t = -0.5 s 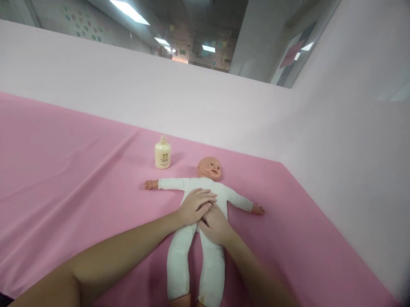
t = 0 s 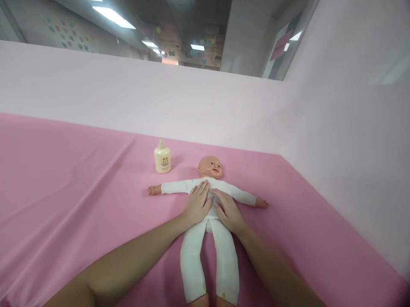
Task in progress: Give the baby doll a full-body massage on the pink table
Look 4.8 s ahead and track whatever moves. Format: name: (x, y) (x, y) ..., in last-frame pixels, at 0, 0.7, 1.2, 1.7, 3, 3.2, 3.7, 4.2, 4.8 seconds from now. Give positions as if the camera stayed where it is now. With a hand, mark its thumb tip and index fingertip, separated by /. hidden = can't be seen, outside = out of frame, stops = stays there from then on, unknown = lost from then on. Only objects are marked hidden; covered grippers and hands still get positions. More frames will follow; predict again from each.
left hand: (210, 195)/(210, 183) (214, 210)/(219, 212) (214, 210)/(222, 208) (214, 209)/(222, 207) (212, 205)/(220, 203) (213, 209)/(221, 207) (210, 209)/(216, 208) (202, 196)/(210, 189) (201, 191)/(206, 185)
right hand: (216, 203)/(209, 192) (217, 203)/(210, 190) (218, 204)/(210, 193) (218, 205)/(210, 194) (213, 203)/(210, 186) (210, 208)/(207, 188) (201, 192)/(194, 190) (216, 193)/(217, 182) (214, 193)/(212, 182)

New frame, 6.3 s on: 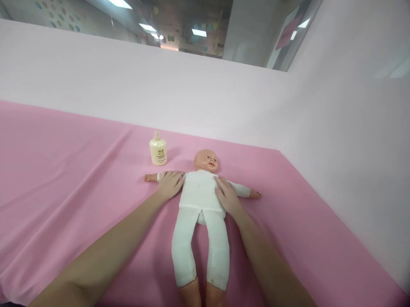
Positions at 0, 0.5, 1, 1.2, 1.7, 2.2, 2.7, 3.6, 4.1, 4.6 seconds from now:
left hand: (183, 177)/(185, 175) (211, 218)/(221, 209) (216, 221)/(226, 220) (198, 191)/(205, 183) (194, 185)/(196, 177) (191, 182)/(192, 175) (183, 181)/(183, 174) (159, 171)/(158, 168) (156, 167)/(161, 168) (166, 166)/(168, 162)
right hand: (217, 186)/(213, 178) (225, 185)/(222, 178) (222, 186)/(220, 178) (200, 203)/(199, 188) (167, 286)/(163, 258) (209, 192)/(205, 181) (221, 185)/(221, 178) (240, 186)/(238, 186) (252, 181)/(267, 183) (250, 177)/(250, 172)

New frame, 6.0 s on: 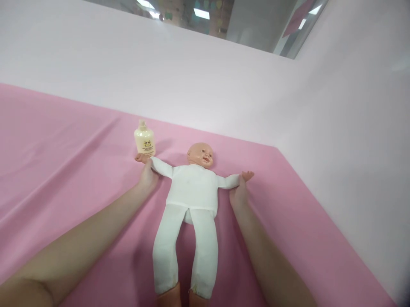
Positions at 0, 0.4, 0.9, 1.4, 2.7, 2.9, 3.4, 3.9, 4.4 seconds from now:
left hand: (151, 157)/(154, 154) (151, 157)/(154, 153) (160, 158)/(156, 150) (181, 173)/(188, 166) (161, 160)/(161, 157) (157, 160)/(158, 159) (160, 160)/(159, 159) (169, 164)/(167, 158) (179, 174)/(184, 164)

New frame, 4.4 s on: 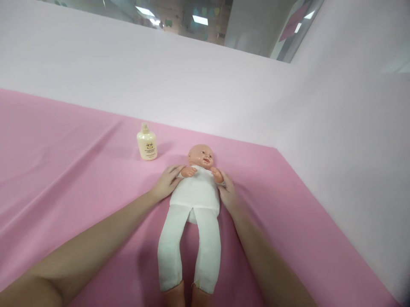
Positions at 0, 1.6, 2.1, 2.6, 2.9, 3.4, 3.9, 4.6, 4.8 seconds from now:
left hand: (181, 175)/(186, 166) (163, 164)/(163, 159) (164, 163)/(163, 160) (173, 167)/(171, 161) (178, 171)/(177, 161) (180, 178)/(189, 168) (180, 177)/(188, 168) (165, 164)/(164, 159) (162, 163)/(162, 158)
right hand: (219, 184)/(216, 168) (234, 176)/(245, 169) (233, 176)/(243, 169) (228, 176)/(238, 164) (222, 179)/(227, 165) (218, 187)/(210, 172) (219, 187)/(211, 173) unknown

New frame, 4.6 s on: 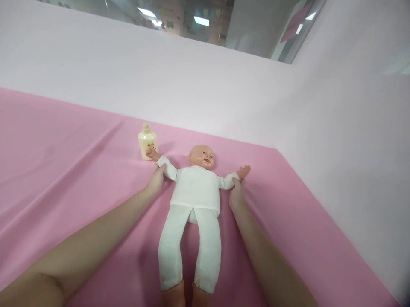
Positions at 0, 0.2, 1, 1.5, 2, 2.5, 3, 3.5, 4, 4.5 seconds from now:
left hand: (166, 164)/(165, 159) (164, 163)/(163, 158) (171, 166)/(169, 159) (181, 172)/(181, 161) (182, 177)/(187, 166) (183, 175)/(185, 164) (171, 165)/(169, 161) (168, 164)/(166, 161) (171, 165)/(169, 161) (181, 177)/(187, 167)

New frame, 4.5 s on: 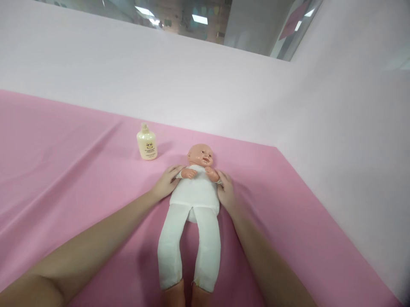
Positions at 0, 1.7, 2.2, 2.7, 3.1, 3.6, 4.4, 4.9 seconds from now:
left hand: (180, 176)/(186, 166) (173, 166)/(171, 161) (166, 164)/(165, 160) (167, 163)/(166, 161) (180, 174)/(182, 163) (182, 177)/(187, 166) (182, 174)/(182, 164) (168, 164)/(167, 162)
right hand: (220, 183)/(215, 168) (227, 177)/(237, 164) (230, 178)/(240, 167) unknown

